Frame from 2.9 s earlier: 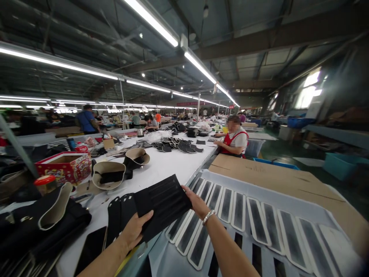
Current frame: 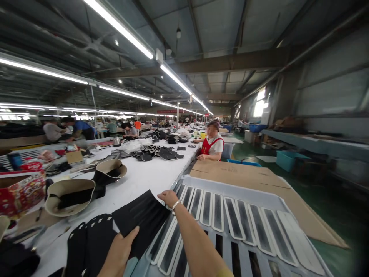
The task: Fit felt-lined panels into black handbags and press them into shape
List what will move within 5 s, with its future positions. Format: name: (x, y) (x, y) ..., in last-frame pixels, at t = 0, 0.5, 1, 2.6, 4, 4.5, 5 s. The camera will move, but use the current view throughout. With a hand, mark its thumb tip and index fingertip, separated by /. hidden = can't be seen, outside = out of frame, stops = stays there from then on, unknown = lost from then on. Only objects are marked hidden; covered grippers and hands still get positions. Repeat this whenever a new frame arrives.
black ribbed rectangular panel: (142, 219) (133, 218) (126, 207) (141, 222) (159, 252) (129, 269) (123, 270)
left hand: (139, 228)/(138, 224) (133, 223)/(131, 219) (124, 215)/(123, 213) (134, 227)/(136, 222) (152, 226)/(151, 226) (117, 274)/(122, 267) outside/(114, 269)
right hand: (157, 194)/(159, 198) (154, 201)/(157, 202) (149, 203)/(149, 202) unknown

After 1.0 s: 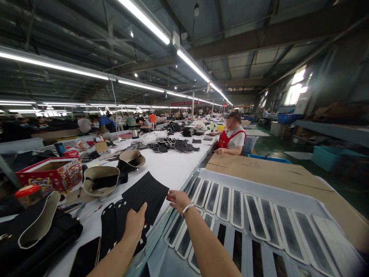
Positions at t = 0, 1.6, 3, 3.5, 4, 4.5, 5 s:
black ribbed rectangular panel: (146, 195) (161, 211) (180, 242) (152, 252) (147, 252) (153, 240) (151, 226)
left hand: (146, 203)/(144, 200) (155, 215)/(156, 210) (174, 218)/(173, 217) (142, 255)/(146, 248) (132, 261)/(139, 249) (137, 251)/(137, 240) (140, 235)/(140, 227)

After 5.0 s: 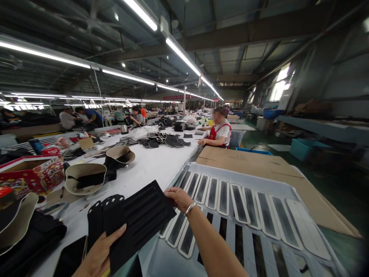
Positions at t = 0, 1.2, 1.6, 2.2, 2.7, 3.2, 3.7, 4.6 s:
black ribbed rectangular panel: (139, 219) (141, 211) (141, 214) (137, 208) (128, 197) (127, 192) (126, 228) outside
right hand: (165, 195)/(165, 196) (172, 197)/(165, 194) (171, 194)/(165, 191) (164, 192)/(157, 190) (155, 201)/(155, 186) (156, 206)/(154, 192) (166, 199)/(162, 198) (130, 244)/(135, 254)

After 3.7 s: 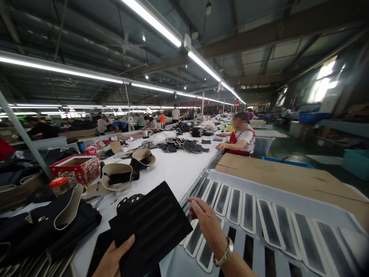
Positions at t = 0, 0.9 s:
black ribbed rectangular panel: (151, 228) (130, 272)
left hand: (136, 237)/(132, 225) (108, 275)/(120, 257)
right hand: (191, 205)/(186, 203) (161, 242)/(164, 253)

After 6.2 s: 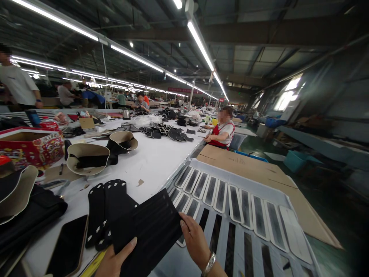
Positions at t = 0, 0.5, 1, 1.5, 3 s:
black ribbed rectangular panel: (148, 231) (147, 229) (148, 227) (143, 207) (141, 176)
right hand: (182, 220)/(178, 213) (181, 220)/(177, 213) (173, 203)/(170, 195) (164, 186)/(157, 184) (159, 205)/(152, 206)

